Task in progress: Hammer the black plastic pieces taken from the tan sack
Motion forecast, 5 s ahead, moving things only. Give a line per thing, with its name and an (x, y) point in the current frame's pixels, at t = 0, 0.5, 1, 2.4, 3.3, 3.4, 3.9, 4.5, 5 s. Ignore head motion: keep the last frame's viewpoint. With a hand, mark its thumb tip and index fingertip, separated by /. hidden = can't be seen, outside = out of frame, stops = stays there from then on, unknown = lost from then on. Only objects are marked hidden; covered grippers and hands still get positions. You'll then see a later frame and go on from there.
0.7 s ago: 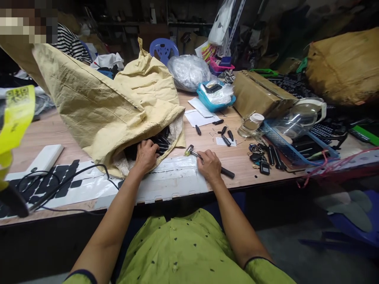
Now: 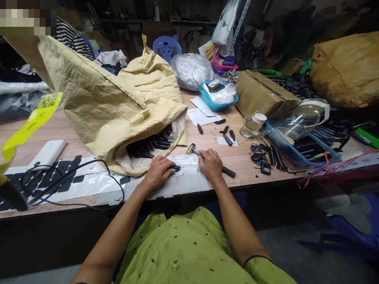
small hammer with black handle: (210, 161) (210, 161) (199, 179) (209, 163) (208, 163) (208, 162) (208, 162) (208, 162) (206, 165)
black plastic piece: (172, 167) (171, 169) (172, 168) (173, 175) hidden hidden hidden hidden hidden
left hand: (174, 169)/(175, 168) (172, 170)/(171, 168) (173, 172)/(173, 169) (175, 176)/(174, 177) (151, 163)/(157, 160) (144, 159)/(149, 155) (145, 156)/(147, 156) (175, 172)/(174, 165) (173, 170)/(172, 168)
right hand: (201, 156)/(197, 152) (201, 156)/(197, 153) (188, 171)/(179, 167) (199, 158)/(195, 154) (199, 158)/(195, 154) (199, 158)/(195, 155) (198, 158)/(194, 154) (198, 158)/(194, 155) (196, 159)/(189, 154)

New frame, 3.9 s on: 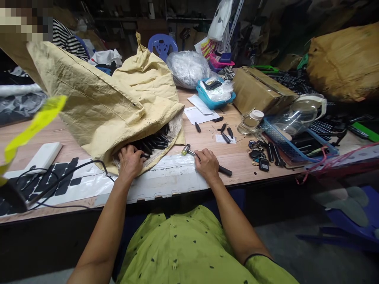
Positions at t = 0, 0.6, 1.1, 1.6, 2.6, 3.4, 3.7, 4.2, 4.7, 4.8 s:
small hammer with black handle: (206, 160) (206, 160) (205, 164) (199, 173) (208, 160) stops
black plastic piece: hidden hidden hidden hidden hidden hidden hidden (153, 155) (175, 169) (175, 169)
left hand: (143, 157)/(145, 156) (173, 171)/(172, 164) (171, 170)/(171, 167) (171, 169)/(172, 167) (170, 168)/(168, 170) (172, 215)/(177, 202) (152, 157)/(149, 158) (156, 156)/(154, 156) (173, 172)/(173, 169) (174, 171)/(173, 169)
right hand: (197, 156)/(192, 153) (196, 157)/(192, 153) (194, 158)/(187, 152) (188, 169)/(178, 164) (199, 156)/(195, 153) stops

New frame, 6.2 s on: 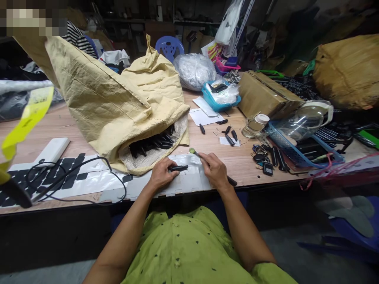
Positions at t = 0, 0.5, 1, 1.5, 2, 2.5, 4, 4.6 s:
small hammer with black handle: (213, 166) (212, 161) (212, 161) (212, 161) (211, 160) (211, 161) (205, 179) (218, 161)
left hand: (176, 171)/(177, 167) (177, 176)/(177, 173) (173, 209)/(177, 206) (158, 156)/(161, 152) (163, 148)/(164, 146) (176, 170)/(175, 164) (178, 170)/(179, 168) (179, 167)/(179, 167)
right hand: (203, 159)/(196, 154) (202, 156)/(199, 152) (203, 156)/(199, 152) (203, 156)/(199, 152) (202, 156)/(198, 152) (202, 156)/(198, 153) (195, 171)/(187, 165) (208, 154)/(204, 150)

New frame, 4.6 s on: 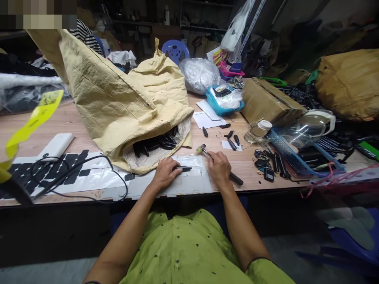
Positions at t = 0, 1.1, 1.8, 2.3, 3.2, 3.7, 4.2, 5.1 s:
small hammer with black handle: (219, 164) (218, 164) (218, 165) (218, 165) (217, 164) (217, 164) (208, 183) (217, 171)
left hand: (180, 168)/(180, 169) (183, 174)/(179, 176) (173, 198)/(169, 201) (190, 197)/(192, 196) (161, 150)/(161, 149) (178, 172)/(179, 169) stops
right hand: (210, 157)/(206, 153) (210, 158)/(206, 153) (210, 158)/(206, 153) (210, 158)/(206, 153) (209, 158)/(205, 152) (209, 158)/(206, 153) (197, 176)/(188, 169) (208, 162)/(202, 157)

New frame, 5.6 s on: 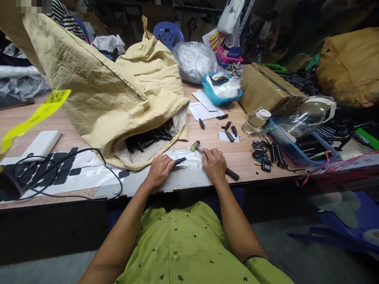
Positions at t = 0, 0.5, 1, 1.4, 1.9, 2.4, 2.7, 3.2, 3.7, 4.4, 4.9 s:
small hammer with black handle: (214, 161) (213, 160) (214, 160) (212, 160) (212, 160) (211, 160) (212, 160) (203, 175) (209, 177) (212, 160) (212, 161)
black plastic piece: (176, 162) (175, 182) hidden hidden hidden hidden hidden hidden hidden hidden hidden
black plastic piece: hidden hidden hidden hidden (149, 145) (175, 163) (176, 163) (176, 163) (177, 164) (176, 160) (177, 164)
left hand: (173, 160)/(172, 168) (174, 183)/(172, 185) (172, 202)/(172, 200) (150, 148)/(149, 145) (149, 148)/(149, 146) (174, 166)/(176, 162) (175, 165)/(175, 162) (176, 166)/(177, 163) (176, 166)/(177, 163) (172, 158)/(170, 167) (175, 164)/(172, 169)
right hand: (205, 155)/(201, 149) (205, 154)/(200, 149) (205, 155)/(201, 149) (204, 154)/(200, 149) (203, 154)/(199, 149) (203, 155)/(200, 149) (204, 155)/(200, 149) (191, 168)/(183, 163) (198, 168)/(189, 162) (203, 155)/(198, 149) (203, 154)/(199, 149)

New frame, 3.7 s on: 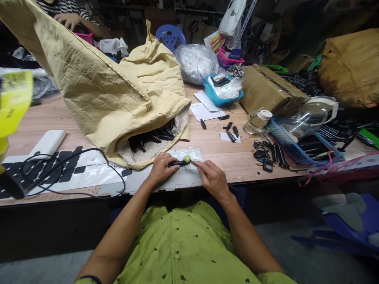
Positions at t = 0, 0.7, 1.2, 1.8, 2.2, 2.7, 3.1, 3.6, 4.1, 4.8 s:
small hammer with black handle: (210, 177) (213, 160) stops
black plastic piece: hidden hidden hidden hidden (151, 139) (166, 153) (173, 162) (172, 162) (172, 158) (172, 158)
left hand: (177, 165)/(179, 163) (174, 157)/(172, 167) (177, 163)/(174, 168) (170, 204)/(175, 199) (152, 144)/(155, 138) (166, 155)/(167, 153) (173, 164)/(174, 161) (173, 164)/(174, 161) (171, 159)/(174, 158) (171, 158)/(174, 160)
right hand: (199, 168)/(191, 161) (205, 155)/(200, 149) stops

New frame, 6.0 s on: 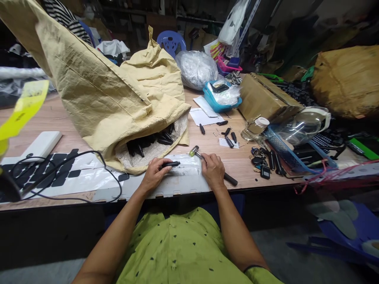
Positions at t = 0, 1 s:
black plastic piece: (171, 164) (174, 172)
left hand: (171, 167)/(172, 162) (176, 172)/(177, 173)

